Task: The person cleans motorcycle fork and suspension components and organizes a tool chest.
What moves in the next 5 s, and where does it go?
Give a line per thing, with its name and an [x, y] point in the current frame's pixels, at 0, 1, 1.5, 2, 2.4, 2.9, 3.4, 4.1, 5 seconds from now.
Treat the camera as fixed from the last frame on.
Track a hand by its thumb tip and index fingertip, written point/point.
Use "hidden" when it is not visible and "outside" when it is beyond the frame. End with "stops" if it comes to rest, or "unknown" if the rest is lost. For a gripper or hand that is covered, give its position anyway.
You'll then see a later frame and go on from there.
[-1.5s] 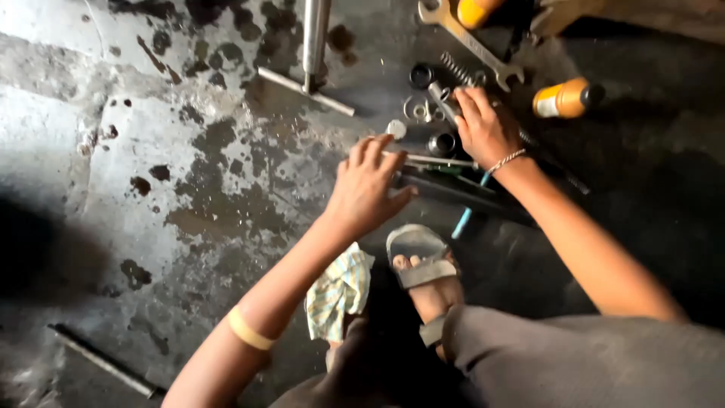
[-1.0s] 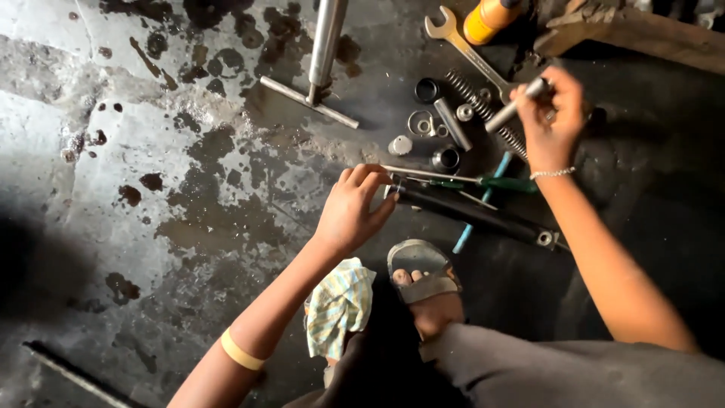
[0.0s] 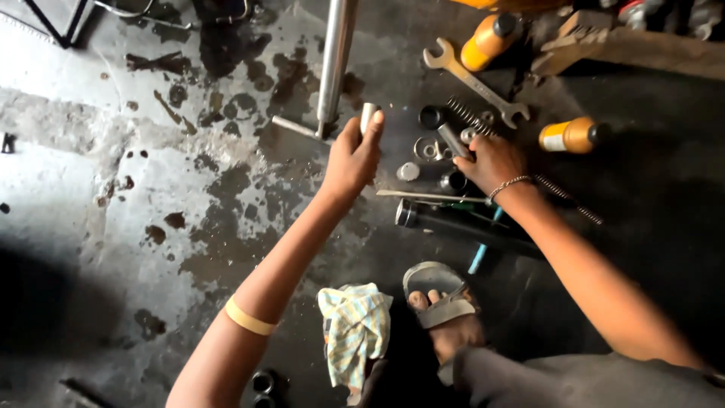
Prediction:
steel spacer tube: [368, 120] [419, 108] [421, 64] [400, 61] [417, 50] [427, 52] stops
steel spacer tube: [454, 143] [436, 106] [448, 58] [423, 48] [440, 48] [439, 59] stops
steel fork cap nut: [468, 135] [468, 135] [468, 135] [468, 135] [468, 135] [468, 135] [472, 136] [486, 106] [456, 51]
short grey metal cylinder: [408, 171] [408, 171] [408, 171] [408, 171] [408, 171] [408, 171] [408, 171] [419, 160] [412, 143]
left hand: [381, 116]/[372, 143] [418, 116]/[421, 107] [427, 69]/[413, 67] [410, 70]/[396, 70] [426, 56]/[411, 57] [428, 63]/[417, 57] [432, 132]/[435, 104] [414, 167]/[413, 168] [411, 138]/[418, 121]
right hand: [453, 163]/[464, 149] [426, 129]/[423, 125] [434, 79]/[443, 89] [415, 61]/[433, 73] [430, 57]/[448, 73] [457, 73]/[461, 75] [470, 146]/[474, 128] [474, 113]/[481, 99] [478, 113]/[488, 102]

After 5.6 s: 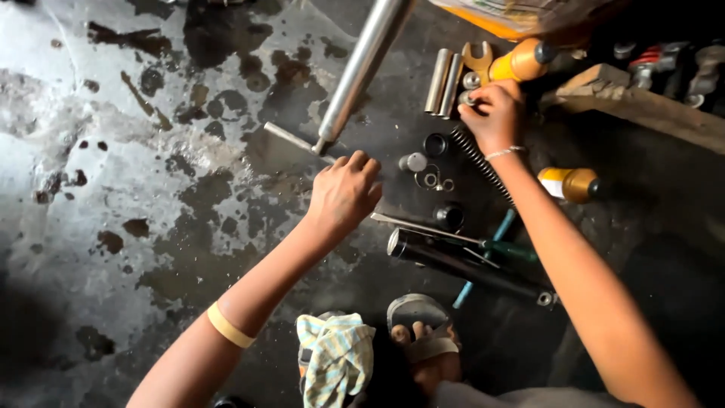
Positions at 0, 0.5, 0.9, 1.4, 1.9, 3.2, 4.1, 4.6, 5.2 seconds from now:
small metal washers: [439, 182] [448, 184] [467, 181] [453, 175] [482, 102] [478, 77] [471, 78] [467, 98] [473, 109]
left hand: [378, 185]/[372, 172] [423, 195]/[425, 183] [428, 190]/[430, 177] [449, 174]/[447, 168] [440, 173]/[433, 176] [408, 202]/[401, 201] [407, 204]/[401, 202] [402, 204]/[396, 202] [398, 207]/[393, 205]
right hand: [461, 107]/[473, 98] [448, 188]/[454, 180] [476, 182]/[470, 173] [459, 178]/[457, 165] [484, 100]/[488, 95] [478, 75]/[481, 71] [471, 75]/[476, 73] [466, 96]/[474, 87] [474, 105]/[481, 102]

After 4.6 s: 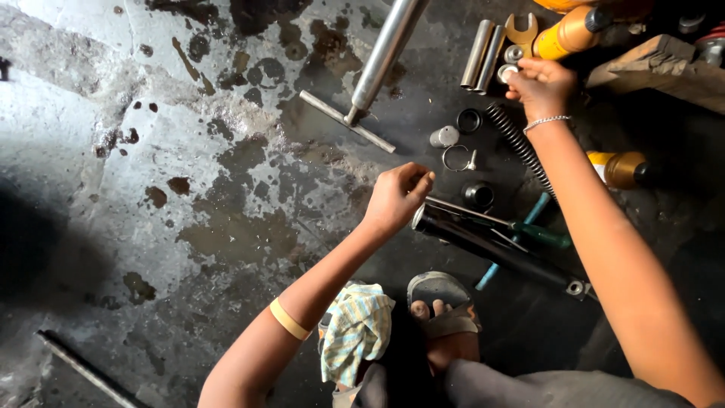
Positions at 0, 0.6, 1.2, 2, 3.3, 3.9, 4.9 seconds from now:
short grey metal cylinder: [444, 137] [444, 137] [444, 137] [444, 137] [459, 99] [445, 97] [445, 97]
small metal washers: [509, 74] [514, 86] [507, 90] hidden hidden [506, 97] [506, 97]
black rubber oil seal: [469, 120] [469, 120] [469, 120] [501, 111] [492, 61] stops
thin wire retaining ring: [457, 158] [457, 158] [457, 158] [457, 158] [457, 158] [458, 156] [452, 179]
left hand: [431, 177]/[426, 175] [428, 180]/[422, 178] [425, 182]/[419, 180] [427, 194]/[421, 191] [436, 194]/[429, 188] [424, 192]/[417, 186] [424, 196]/[416, 192]
right hand: [507, 72]/[517, 62] [516, 82]/[523, 79] [516, 83]/[520, 82] [483, 120]/[495, 96] [450, 107]/[463, 85] [454, 165]/[463, 143] [454, 164]/[457, 164]

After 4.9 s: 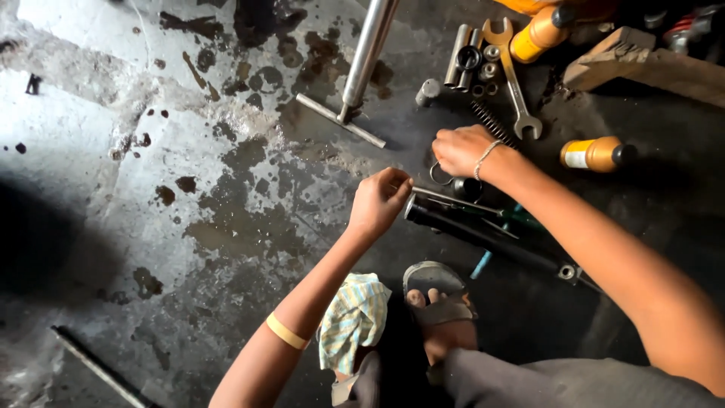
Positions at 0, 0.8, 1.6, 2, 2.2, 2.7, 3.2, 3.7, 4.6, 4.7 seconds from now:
thin wire retaining ring: [442, 172] [481, 95] hidden hidden hidden hidden hidden hidden hidden hidden
small steel bolt: [459, 154] [459, 154] [459, 154] [455, 140] [499, 89] [484, 83] hidden hidden hidden hidden
black cup-shaped dust cap: [468, 188] [468, 188] [468, 188] [468, 188] [468, 188] [468, 188] [465, 185] [519, 91] [440, 50] [434, 50]
left hand: [412, 183]/[405, 180] [431, 146]/[419, 160] [413, 167]/[401, 179] [420, 177]/[410, 172] [412, 177]/[403, 176] [402, 180]/[393, 178] [410, 186]/[401, 185] [403, 182]/[395, 182] [382, 185]/[375, 186] [382, 184]/[375, 184]
right hand: [442, 157]/[445, 157] [483, 95]/[481, 89] [499, 80]/[506, 81] [455, 146]/[460, 134] [493, 92]/[494, 88] [476, 83]/[483, 79] [455, 193]/[466, 168] [509, 100]/[522, 76] [440, 61]/[438, 34] [441, 60]/[453, 39]

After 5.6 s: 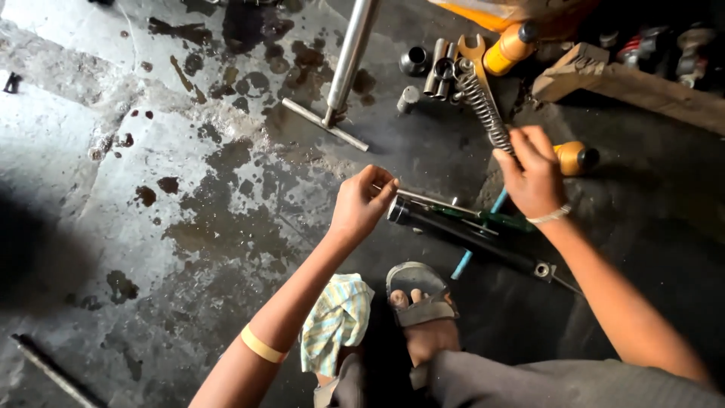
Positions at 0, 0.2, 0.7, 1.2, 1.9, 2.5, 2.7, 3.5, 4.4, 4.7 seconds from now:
long coil spring: [504, 147] [625, 65] [511, 94] [463, 112] [466, 104] stops
green-handled screwdriver: [464, 211] [464, 211] [464, 211] [464, 211] [464, 211] [464, 211] [459, 205] [458, 126] [455, 125] [479, 138]
left hand: [396, 183]/[388, 181] [398, 155]/[393, 138] [399, 123]/[402, 107] [379, 145]/[376, 124] [415, 76]/[407, 56] [434, 83]/[436, 51] [431, 130]/[429, 102] [367, 231]/[365, 224] [369, 241]/[367, 234] [372, 242]/[369, 235]
right hand: [496, 152]/[506, 136] [598, 95]/[624, 65] [464, 96]/[461, 70] [433, 113]/[421, 90] [433, 123]/[436, 116] [465, 162]/[469, 157] [448, 203]/[454, 196] [454, 133]/[443, 120] [464, 138]/[471, 129] [452, 178]/[460, 164]

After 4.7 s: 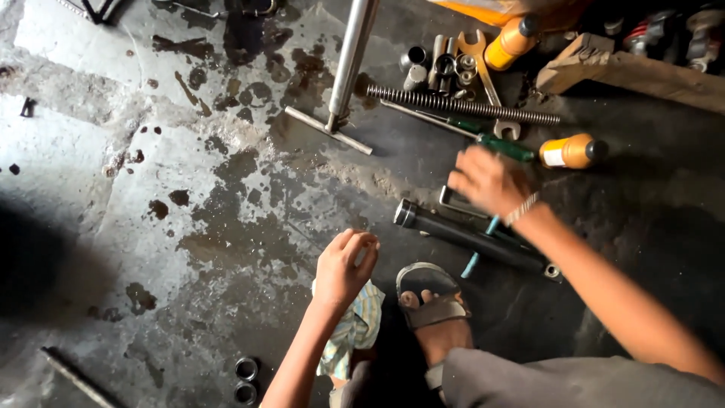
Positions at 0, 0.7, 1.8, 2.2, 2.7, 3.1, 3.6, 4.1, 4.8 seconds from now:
black fork outer tube: [477, 241] [493, 138] [468, 120] [468, 120] [468, 120] [468, 120] [468, 120] hidden hidden
steel Allen key: [455, 205] [455, 205] [454, 204] [440, 141] [441, 135] [441, 135] [441, 135] hidden hidden
blue T-handle wrench: [485, 238] [485, 238] [485, 238] [485, 238] [492, 224] [441, 200] [362, 142] [357, 153] [357, 153]
checkered cloth rag: [351, 325] [351, 325] [351, 325] [351, 325] [351, 325] [355, 315] [355, 314] [332, 262] outside
left hand: [375, 247]/[371, 241] [389, 245]/[386, 240] [393, 240]/[389, 236] [389, 242]/[386, 237] [374, 276]/[369, 272] [375, 273]/[368, 271] [374, 270]/[366, 273] [313, 264]/[315, 251] outside
right hand: [453, 180]/[460, 165] [472, 152]/[463, 113] [456, 208]/[467, 207] [457, 166]/[458, 158] [512, 238]/[512, 228] [466, 210]/[461, 197] [390, 154]/[384, 147] [309, 308]/[306, 300] [167, 345]/outside

